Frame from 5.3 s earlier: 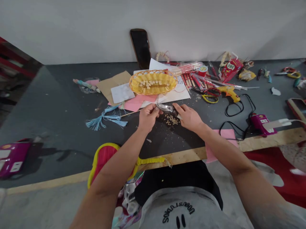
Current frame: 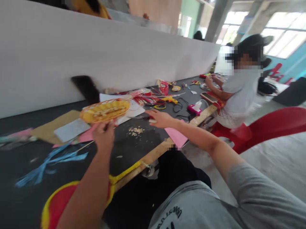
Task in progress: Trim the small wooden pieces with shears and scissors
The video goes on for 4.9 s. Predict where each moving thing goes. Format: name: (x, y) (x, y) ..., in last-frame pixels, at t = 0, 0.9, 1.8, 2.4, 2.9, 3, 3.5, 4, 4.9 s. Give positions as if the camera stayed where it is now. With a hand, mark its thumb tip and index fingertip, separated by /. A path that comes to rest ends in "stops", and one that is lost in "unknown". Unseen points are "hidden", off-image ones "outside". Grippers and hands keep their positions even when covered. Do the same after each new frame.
pruning shears with red and white handles: (145, 117) (130, 120) (146, 116) (145, 101) (139, 116) (136, 119) (135, 122) (135, 123) (136, 125)
small wooden piece: hidden hidden (125, 125) (120, 123) (118, 122) (118, 122) (119, 125) (119, 126) hidden
left hand: (113, 123)/(116, 125) (122, 126)/(124, 124) (124, 126)/(125, 126) (120, 123)/(120, 125) (121, 121)/(119, 124) (121, 121)/(120, 124) (123, 122)/(124, 125) (124, 124)/(124, 126) (124, 126)/(125, 128)
right hand: (151, 124)/(146, 112) (129, 123)/(131, 123) (149, 117)/(149, 119) (145, 111)/(148, 110) (144, 121)/(139, 118) (145, 124)/(138, 120) (145, 126)/(137, 123) (145, 127)/(137, 124) (145, 127)/(137, 120)

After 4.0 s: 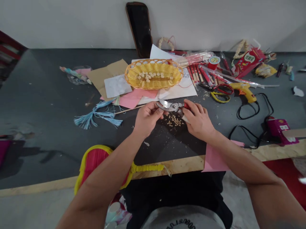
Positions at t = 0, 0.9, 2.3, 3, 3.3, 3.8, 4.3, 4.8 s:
right hand: (187, 119)/(180, 110) (187, 119)/(181, 104) (188, 119)/(181, 101) (188, 120)/(181, 104) (188, 120)/(181, 103) (188, 120)/(180, 105) (189, 116)/(184, 102) (185, 116)/(183, 102)

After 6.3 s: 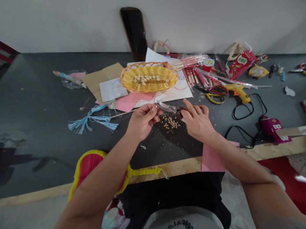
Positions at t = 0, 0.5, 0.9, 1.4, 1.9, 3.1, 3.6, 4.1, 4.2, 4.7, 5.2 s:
left hand: (160, 109)/(156, 112) (162, 110)/(161, 114) (162, 111)/(160, 114) (164, 112)/(162, 116) (161, 114)/(162, 117) (163, 115)/(163, 117) (164, 115)/(164, 118) (163, 114)/(163, 117) (163, 114)/(163, 116) (164, 114)/(164, 118) (164, 115)/(164, 118)
right hand: (187, 118)/(181, 114) (185, 118)/(179, 115) (183, 120)/(179, 114) (184, 123)/(177, 109) (185, 122)/(176, 107) (182, 123)/(178, 113) (184, 122)/(176, 107) (183, 122)/(178, 116) (183, 122)/(178, 115) (182, 122)/(178, 115) (184, 123)/(175, 107)

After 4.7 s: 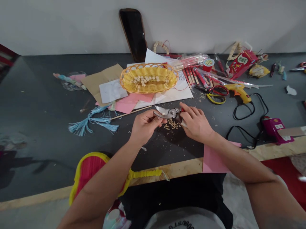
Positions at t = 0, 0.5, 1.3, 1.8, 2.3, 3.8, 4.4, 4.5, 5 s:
right hand: (182, 123)/(179, 116) (185, 124)/(175, 107) (184, 123)/(178, 115) (183, 121)/(178, 110) (185, 122)/(177, 107) (184, 123)/(181, 120) (185, 123)/(179, 118) stops

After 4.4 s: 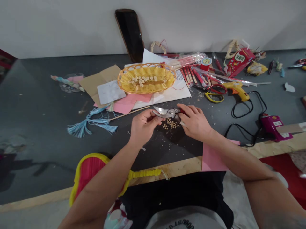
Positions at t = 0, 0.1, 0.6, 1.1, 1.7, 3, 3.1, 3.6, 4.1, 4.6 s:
pruning shears with red and white handles: (174, 113) (174, 113) (175, 113) (174, 113) (175, 113) (174, 113) (174, 113) (174, 115) (174, 113) (191, 101)
right hand: (184, 122)/(177, 117) (183, 122)/(177, 117) (184, 122)/(177, 116) (180, 122)/(178, 108) (184, 121)/(177, 107) (182, 121)/(178, 115) (182, 121)/(177, 116) (184, 123)/(175, 107) (182, 120)/(175, 108) (187, 109)/(192, 99)

